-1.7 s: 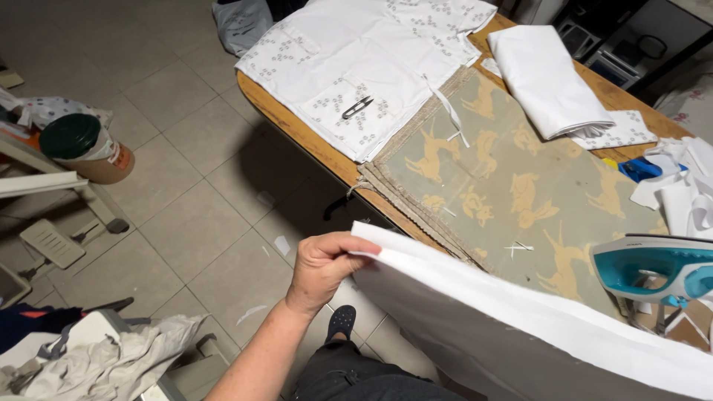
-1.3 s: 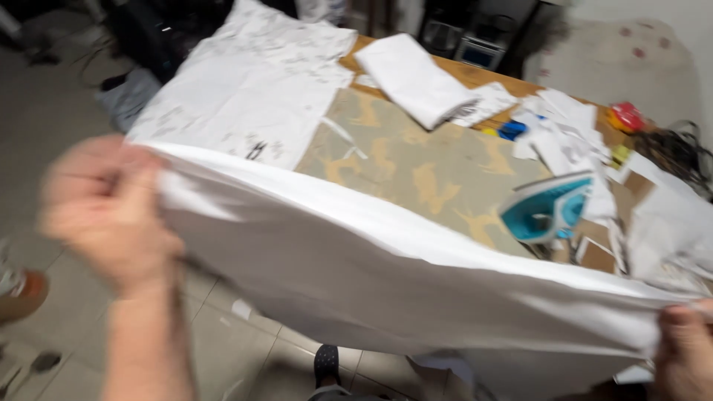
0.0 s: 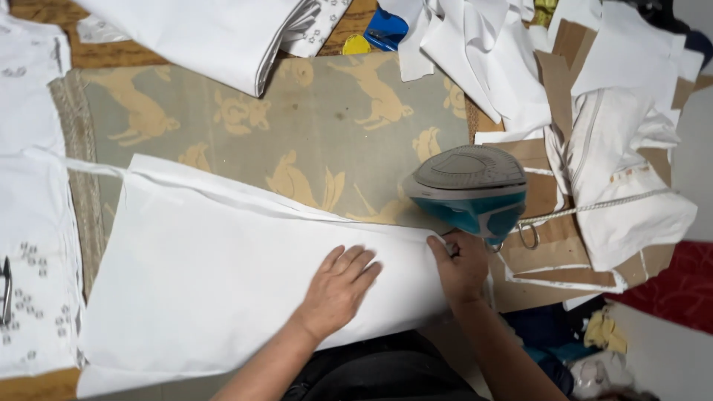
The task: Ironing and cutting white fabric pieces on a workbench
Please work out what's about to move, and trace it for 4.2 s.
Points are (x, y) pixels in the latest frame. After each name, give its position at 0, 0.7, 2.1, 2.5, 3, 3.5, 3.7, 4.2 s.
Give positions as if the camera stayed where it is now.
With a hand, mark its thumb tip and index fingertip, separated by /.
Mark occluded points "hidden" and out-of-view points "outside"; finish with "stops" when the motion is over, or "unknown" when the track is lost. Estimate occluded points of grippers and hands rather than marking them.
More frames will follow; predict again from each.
white long-sleeved garment: (251, 278) (237, 280) (220, 280) (257, 285) (248, 283) (238, 278) (236, 279) (230, 269)
teal and white steam iron: (468, 192) (457, 196) (402, 240) (358, 233) (314, 222) (271, 212) (261, 208) (226, 196)
left hand: (361, 270)/(369, 254) (382, 257)/(383, 224) (309, 203)/(300, 200) (273, 212)/(264, 205) (232, 204)/(225, 194) (219, 178)/(211, 173) (195, 190)/(188, 180) (164, 159)/(155, 156)
right hand: (431, 238)/(447, 243) (459, 240)/(485, 236) (383, 257)/(415, 232) (335, 251)/(368, 228) (285, 239)/(321, 218) (233, 230)/(277, 209) (218, 225)/(262, 206) (174, 212)/(226, 193)

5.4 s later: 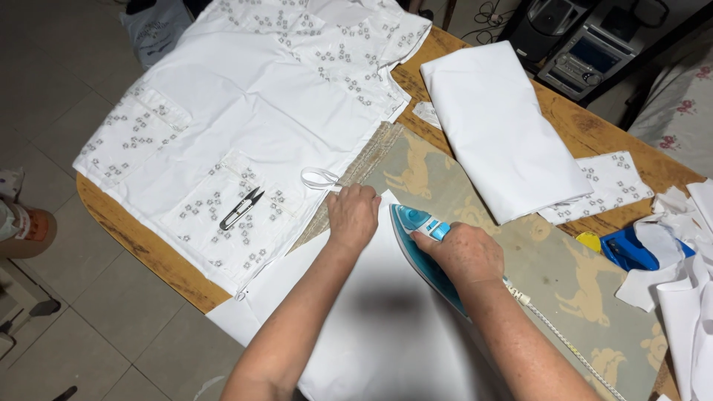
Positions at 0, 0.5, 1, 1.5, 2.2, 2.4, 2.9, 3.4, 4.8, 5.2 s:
white long-sleeved garment: (362, 312) (369, 326) (392, 339) (400, 350) (419, 371) (428, 371) (426, 367) (422, 366) (415, 362) (406, 352)
teal and white steam iron: (435, 251) (464, 332) (586, 326) (597, 349) (597, 349) (596, 339) outside outside (475, 283) (481, 259)
left hand: (379, 200)/(373, 202) (377, 202)/(375, 204) (386, 202)/(379, 202) (388, 208)/(379, 204) (434, 237)/(427, 233) (435, 238)/(428, 235) (438, 240)/(431, 238) (431, 234)/(424, 234) (410, 249)/(407, 223) (293, 332)/(276, 299)
right hand: (409, 232)/(448, 244) (448, 317)/(478, 337) (581, 344)/(616, 334) outside outside (613, 385)/(658, 372) outside outside (456, 280)/(486, 277) (463, 251)/(495, 249)

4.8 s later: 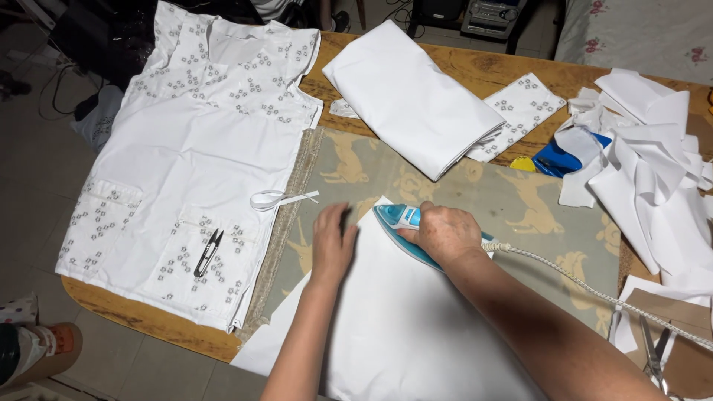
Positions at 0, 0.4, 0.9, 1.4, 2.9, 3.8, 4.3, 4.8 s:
white long-sleeved garment: (390, 317) (389, 314) (413, 322) (414, 343) hidden outside outside outside
teal and white steam iron: (421, 232) (418, 209) (538, 221) (558, 235) stops
left hand: (355, 224)/(346, 203) (284, 332)/(261, 309) (282, 329)/(269, 321) (272, 360)/(262, 354) outside outside outside outside
right hand: (401, 235)/(428, 223) (397, 208)/(427, 196) (551, 242)/(565, 231) (560, 306)/(579, 275) unknown

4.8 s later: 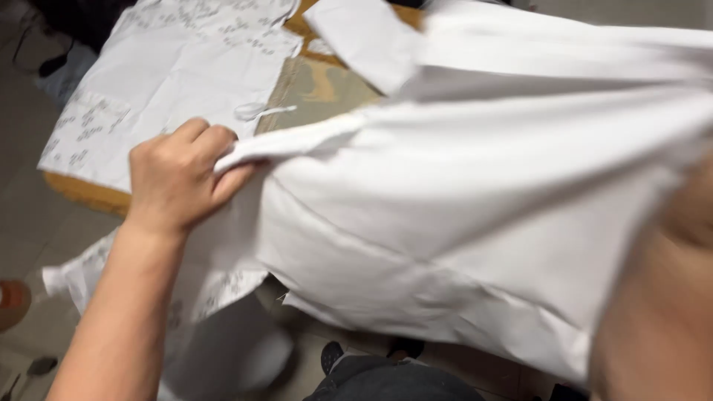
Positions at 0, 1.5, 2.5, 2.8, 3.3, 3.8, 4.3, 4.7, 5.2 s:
white long-sleeved garment: (435, 200) (351, 211) (350, 222) (348, 233) (347, 242) (363, 238) (343, 219) stops
left hand: (268, 163)/(225, 152) (349, 153)/(344, 158) (358, 255)/(368, 253) (359, 259)/(356, 261) (382, 183)/(374, 164) (409, 187)/(409, 187) (495, 216)/(476, 208) (463, 204)/(459, 201) (461, 242)/(474, 228)
right hand: (632, 73)/(664, 76) (525, 270)/(531, 251) (485, 259)/(504, 262) (484, 280)/(494, 263) (480, 267)/(482, 270) (497, 248)/(513, 236) (498, 228)/(506, 225) (508, 225)/(512, 225) (504, 221)/(503, 223)

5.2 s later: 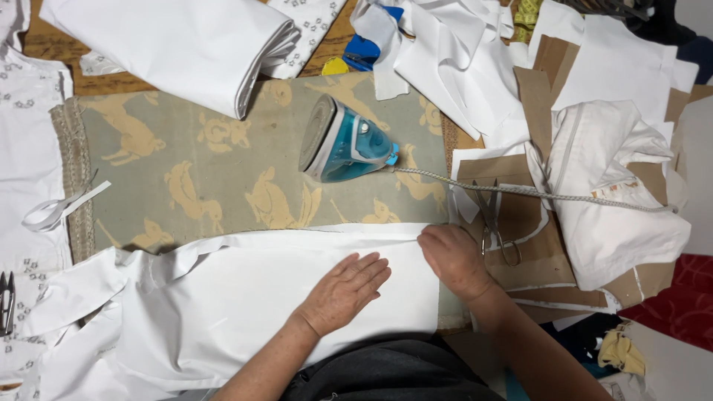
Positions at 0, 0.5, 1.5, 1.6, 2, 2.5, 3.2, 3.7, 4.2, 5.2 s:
white long-sleeved garment: (245, 306) (234, 308) (234, 308) (234, 308) (234, 308) (247, 317) (240, 316) (237, 310) (224, 304) (236, 300)
teal and white steam iron: (345, 141) (345, 141) (406, 278) (417, 304) (402, 260) (368, 249) (308, 242) (277, 236) (252, 232) (214, 225)
left hand: (380, 291)/(390, 270) (385, 285)/(378, 235) (344, 249)/(372, 234) (342, 241)/(371, 232) (342, 233)/(331, 216) (309, 249)/(310, 221) (219, 237)/(219, 235) (168, 222)/(170, 216) (137, 219)/(131, 216) (133, 210)/(143, 209)
right hand: (424, 241)/(423, 245) (375, 295)/(369, 263) (397, 302)/(425, 276) (398, 326)/(438, 308) (388, 271)/(422, 254) (357, 275)/(383, 246) (293, 257)/(322, 236) (259, 250)/(292, 228) (231, 248)/(263, 223) (181, 243)/(218, 215)

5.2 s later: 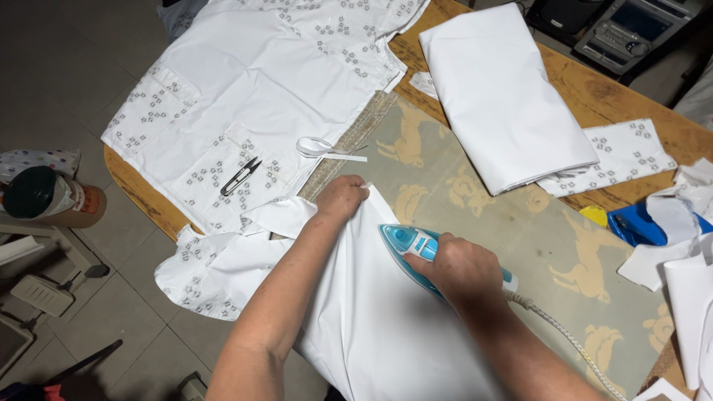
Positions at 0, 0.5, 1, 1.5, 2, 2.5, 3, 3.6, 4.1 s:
white long-sleeved garment: (356, 306) (355, 294) (348, 296) (347, 301) (349, 303) (373, 311) (383, 327) (385, 357) (381, 338)
teal and white steam iron: (429, 258) (416, 233) (411, 231) (414, 229) (418, 253) (567, 310) (589, 318) (589, 318) (575, 318)
left hand: (364, 189)/(367, 192) (366, 187)/(363, 178) (351, 203)/(348, 195) (348, 202)/(347, 197) (349, 202)/(347, 196) (362, 211)/(347, 201) (366, 206)/(346, 197) (413, 246)/(400, 245) (430, 251)/(404, 241)
right hand: (409, 257)/(444, 257) (392, 223)/(430, 227) (382, 220)/(421, 224) (383, 217)/(419, 220) (389, 239)/(427, 244) (552, 291)/(602, 306) outside outside (546, 299)/(587, 310)

